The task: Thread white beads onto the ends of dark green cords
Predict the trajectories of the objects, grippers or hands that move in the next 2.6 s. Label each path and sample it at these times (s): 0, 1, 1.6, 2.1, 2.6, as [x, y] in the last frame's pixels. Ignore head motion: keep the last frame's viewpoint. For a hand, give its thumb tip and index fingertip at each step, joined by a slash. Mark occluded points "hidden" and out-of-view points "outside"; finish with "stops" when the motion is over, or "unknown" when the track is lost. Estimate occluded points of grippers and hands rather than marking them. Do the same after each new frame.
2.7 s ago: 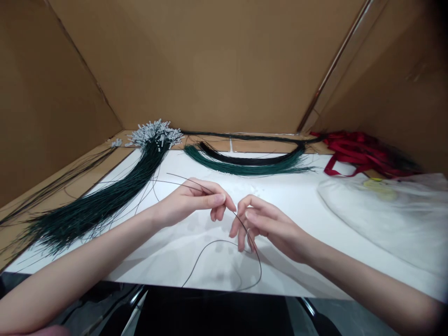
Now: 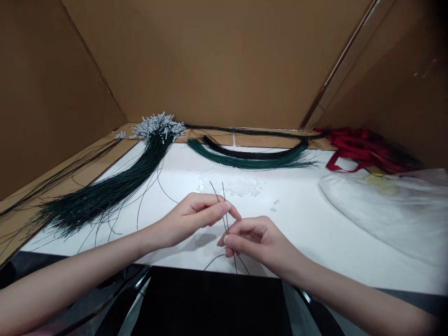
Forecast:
dark green cord: [230, 238] [252, 235] [257, 226] [259, 227] [262, 234]
left hand: [229, 206]/[239, 220] [228, 194]/[223, 205] [219, 198]/[223, 205] [222, 204]/[223, 211] [213, 188]/[224, 186]
right hand: [223, 243]/[225, 250] [230, 207]/[229, 219] [228, 201]/[228, 212] [230, 203]/[229, 214] [232, 207]/[232, 219]

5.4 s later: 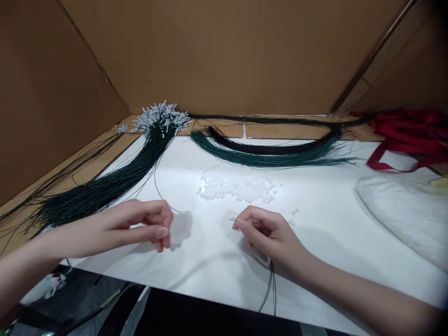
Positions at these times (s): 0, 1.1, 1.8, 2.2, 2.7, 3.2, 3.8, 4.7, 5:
dark green cord: [272, 267] [272, 259] [271, 257] [272, 260] stops

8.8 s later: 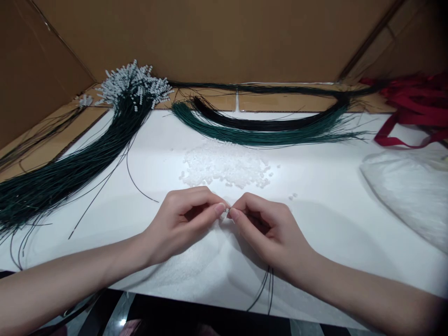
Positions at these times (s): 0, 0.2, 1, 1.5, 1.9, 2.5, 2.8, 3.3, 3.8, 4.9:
small white bead: [227, 210] [226, 211] [245, 218] hidden hidden hidden hidden hidden hidden hidden
small white bead: hidden hidden hidden hidden hidden [214, 191] [219, 207] [219, 210] [220, 210] [221, 213]
left hand: [223, 207]/[227, 215] [224, 207]/[222, 217] [223, 212]/[218, 221] [216, 201]/[217, 210] [205, 183]/[209, 183] [212, 188]/[213, 190] [220, 207]/[221, 195] [220, 212]/[222, 196] [221, 214]/[223, 197] [222, 217]/[223, 199]
right hand: [232, 213]/[235, 227] [233, 213]/[236, 227] [243, 224]/[233, 228] [233, 218]/[233, 229] [232, 216]/[234, 229] [233, 215]/[234, 229] [235, 213]/[236, 227] [235, 213]/[236, 227] [235, 214]/[236, 228] [233, 218]/[232, 230]

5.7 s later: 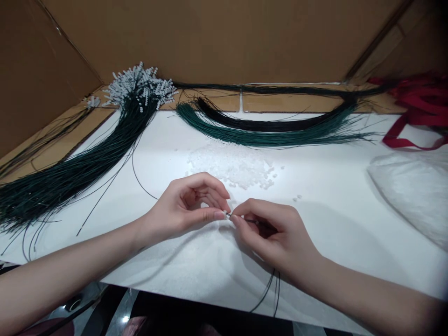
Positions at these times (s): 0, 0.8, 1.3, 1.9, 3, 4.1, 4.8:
small white bead: [227, 215] [230, 214] [238, 211] [249, 219] hidden hidden hidden
small white bead: hidden hidden hidden hidden hidden [232, 185] [224, 199]
left hand: [226, 217]/[226, 199] [225, 218]/[231, 206] [230, 222]/[236, 209] [224, 217]/[231, 208] [212, 183]/[217, 189] [224, 186]/[231, 187] [224, 197]/[222, 199]
right hand: [237, 220]/[234, 231] [238, 218]/[235, 227] [242, 214]/[240, 215] [247, 227]/[235, 211] [234, 223]/[237, 234] [231, 225]/[235, 235] [236, 214]/[238, 223]

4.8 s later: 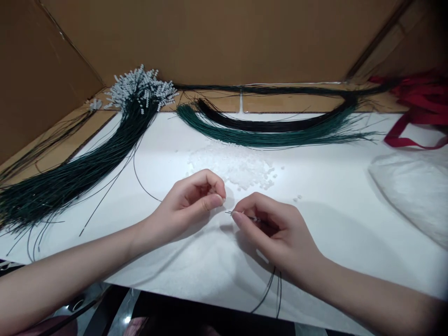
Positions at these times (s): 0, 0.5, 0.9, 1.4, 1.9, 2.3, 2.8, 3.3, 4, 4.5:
small white bead: [224, 200] [228, 205] stops
left hand: [223, 198]/[222, 200] [228, 204]/[227, 204] [229, 203]/[229, 204] [228, 203]/[227, 205] [227, 204]/[227, 205] [230, 204]/[228, 206] stops
right hand: [236, 215]/[237, 224] [241, 213]/[243, 223] [242, 212]/[244, 223] [242, 213]/[245, 223] [241, 212]/[244, 223] [242, 213]/[246, 225] stops

